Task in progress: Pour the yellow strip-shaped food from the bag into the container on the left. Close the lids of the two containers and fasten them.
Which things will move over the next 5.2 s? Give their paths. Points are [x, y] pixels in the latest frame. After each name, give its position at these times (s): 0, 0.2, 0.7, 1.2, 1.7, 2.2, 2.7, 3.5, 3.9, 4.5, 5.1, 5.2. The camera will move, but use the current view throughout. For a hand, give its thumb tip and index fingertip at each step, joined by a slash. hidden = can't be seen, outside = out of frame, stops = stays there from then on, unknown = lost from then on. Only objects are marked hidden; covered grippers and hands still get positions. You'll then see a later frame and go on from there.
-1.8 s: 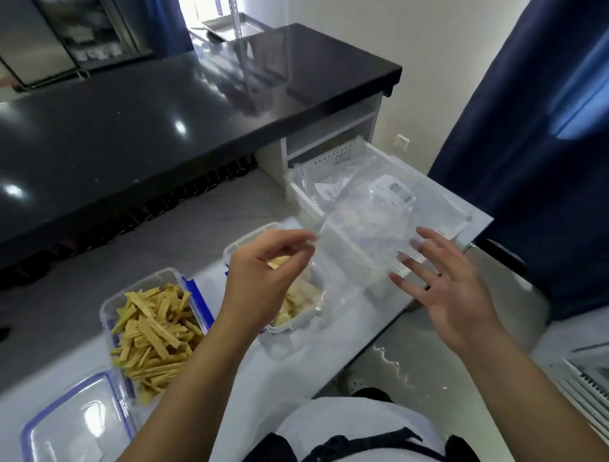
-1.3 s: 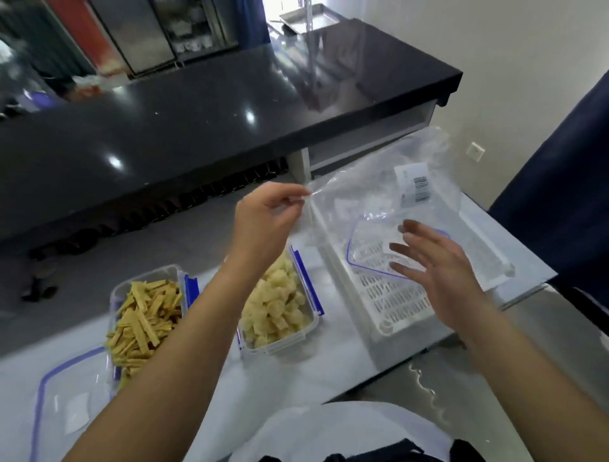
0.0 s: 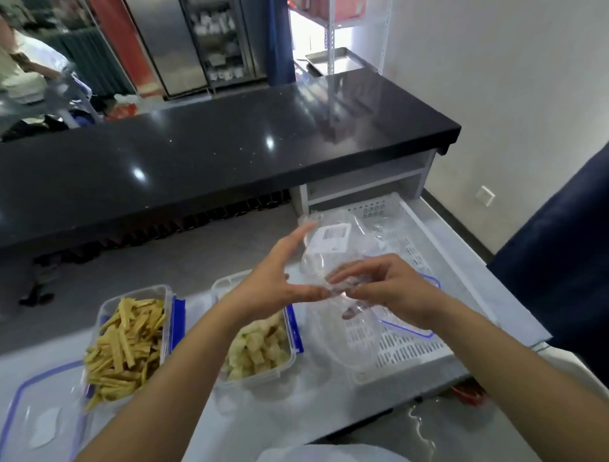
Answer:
clear plastic bag with barcode label: [341, 281] [352, 278] [356, 256] [328, 228] [342, 197] [330, 204] [328, 211] stops
clear lid with blue seal: [44, 424] [44, 424] [44, 424] [44, 424] [44, 424] [44, 424] [44, 424] [49, 428] [23, 437] outside [65, 360] [101, 360]
left hand: [334, 293]/[323, 228] [342, 284]/[349, 271] [346, 243]/[360, 232] [317, 250]/[332, 212] [265, 281]/[273, 252] [238, 294]/[245, 264] [177, 329]/[179, 299] outside outside outside outside [5, 421]/[12, 384]
right hand: [347, 291]/[332, 281] [369, 282]/[354, 268] [370, 255]/[373, 251] [342, 221]/[337, 212] [329, 207]/[331, 210] [321, 214]/[323, 214] [287, 247]/[287, 223] outside/[46, 446] outside/[1, 460] outside [51, 372]/[55, 349] [105, 367]/[108, 344]

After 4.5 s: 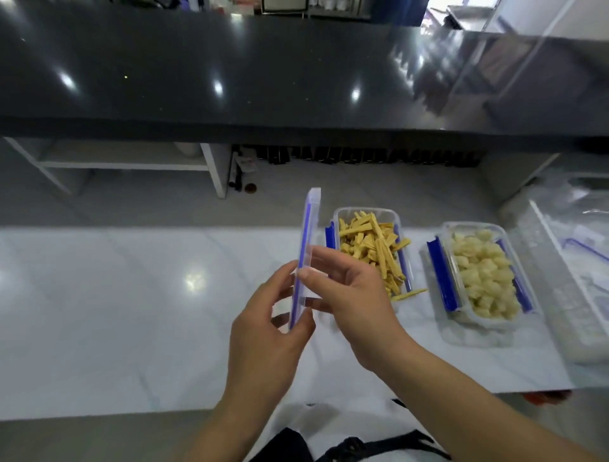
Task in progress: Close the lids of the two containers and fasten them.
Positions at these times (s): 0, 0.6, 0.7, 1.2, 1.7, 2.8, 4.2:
clear lid with blue seal: [304, 259] [385, 251] [399, 261] [397, 261] [387, 247] [383, 258] [379, 250]
left hand: [319, 306]/[304, 258] [325, 279]/[325, 250] [346, 290]/[345, 260] [362, 277]/[355, 254] [353, 261]/[347, 242] [351, 275]/[344, 256] [345, 260]/[338, 244]
right hand: [304, 269]/[305, 247] [431, 262]/[416, 242] [440, 273]/[432, 253] [417, 271]/[415, 250] [408, 254]/[408, 237] [403, 266]/[407, 251] [400, 251]/[400, 245]

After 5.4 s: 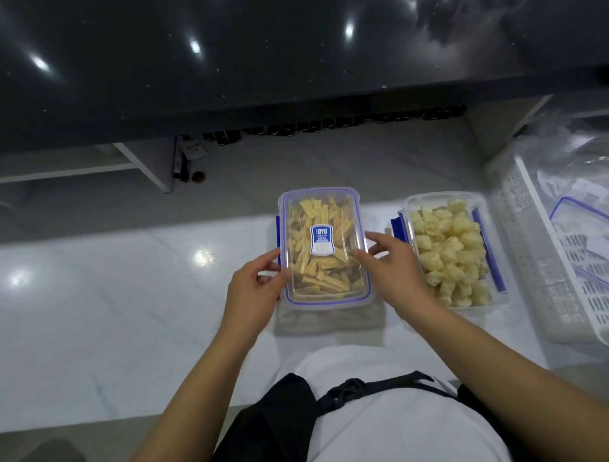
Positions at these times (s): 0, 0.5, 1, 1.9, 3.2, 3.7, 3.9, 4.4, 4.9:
left hand: [285, 265]/[279, 246] [289, 258]/[283, 242] [290, 269]/[280, 249] [295, 245]/[269, 232] [303, 253]/[278, 217] [362, 284]/[349, 227] [360, 285]/[352, 227] [359, 285]/[351, 229] [345, 254]/[348, 208]
right hand: [354, 246]/[360, 231] [353, 240]/[352, 233] [352, 250]/[354, 236] [318, 264]/[308, 216] [336, 257]/[360, 201] [351, 255]/[354, 260] [350, 255]/[355, 253] [352, 253]/[354, 248] [358, 256]/[358, 250]

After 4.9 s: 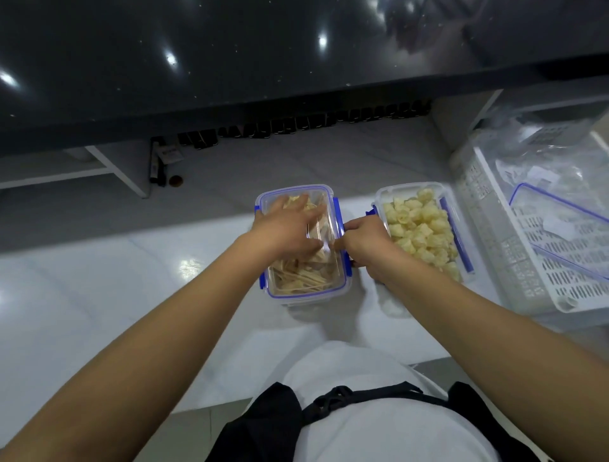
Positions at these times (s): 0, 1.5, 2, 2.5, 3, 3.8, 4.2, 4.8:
clear lid with blue seal: [302, 241] [282, 243] stops
clear lid with blue seal: [559, 227] [559, 227] [559, 227] [548, 227] [549, 230] outside [474, 246] [447, 239]
blue-latched container of yellow strips: [302, 247] [282, 249] stops
left hand: [322, 245]/[323, 202] [264, 262]/[255, 229] [406, 283]/[389, 244] [411, 260]/[380, 242] [403, 257]/[377, 239] [417, 226]/[411, 209] [467, 242]/[440, 220] [417, 253]/[407, 219]
right hand: [336, 247]/[336, 242] [370, 264]/[372, 239] [557, 265]/[563, 243] [580, 228]/[588, 205] [607, 214]/[590, 201] outside [565, 232]/[555, 227] [499, 229]/[497, 211]

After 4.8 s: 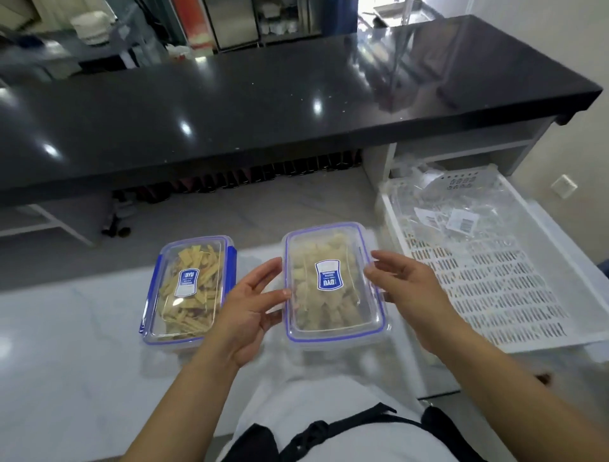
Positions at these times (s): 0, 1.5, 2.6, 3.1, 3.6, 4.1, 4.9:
clear lid with blue seal: [331, 281] [330, 290] [325, 279] [323, 265] [322, 275] [322, 282] [322, 281]
left hand: [291, 294]/[286, 262] [301, 314]/[289, 281] [292, 292]/[286, 270] [290, 274]/[285, 255] [288, 288]/[282, 272] [289, 295]/[272, 277] [294, 290]/[289, 277]
right hand: [368, 270]/[367, 252] [359, 308]/[363, 276] [354, 282]/[350, 273] [350, 267]/[349, 260] [351, 278]/[357, 274] [349, 281]/[362, 264] [347, 275]/[351, 272]

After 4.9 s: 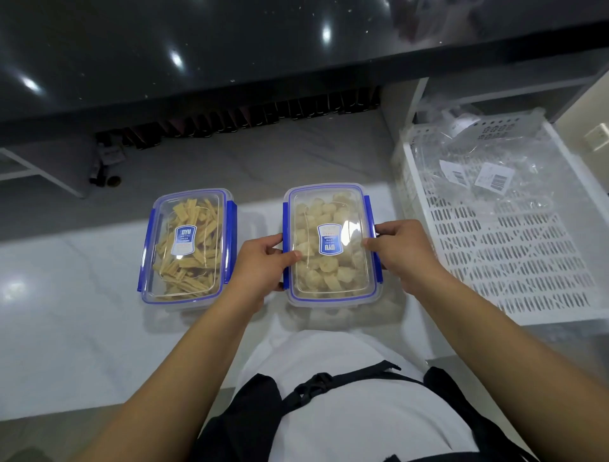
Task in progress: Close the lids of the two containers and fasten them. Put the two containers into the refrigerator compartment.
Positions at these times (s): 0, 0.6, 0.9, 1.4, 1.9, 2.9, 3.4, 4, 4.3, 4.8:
clear lid with blue seal: [331, 242] [330, 245] [328, 244] [328, 243] [331, 304] outside outside outside outside outside
blue-latched container of pale food chunks: [331, 247] [331, 256] [329, 259] [314, 260] [263, 346] hidden hidden hidden hidden hidden
left hand: [301, 251]/[295, 237] [297, 255]/[285, 225] [295, 253]/[283, 224] [292, 259]/[294, 242] [278, 307]/[290, 276] outside outside outside outside outside
right hand: [359, 237]/[365, 235] [370, 253]/[365, 239] [376, 258]/[357, 240] [367, 245]/[376, 232] [372, 330]/[379, 313] outside outside unknown

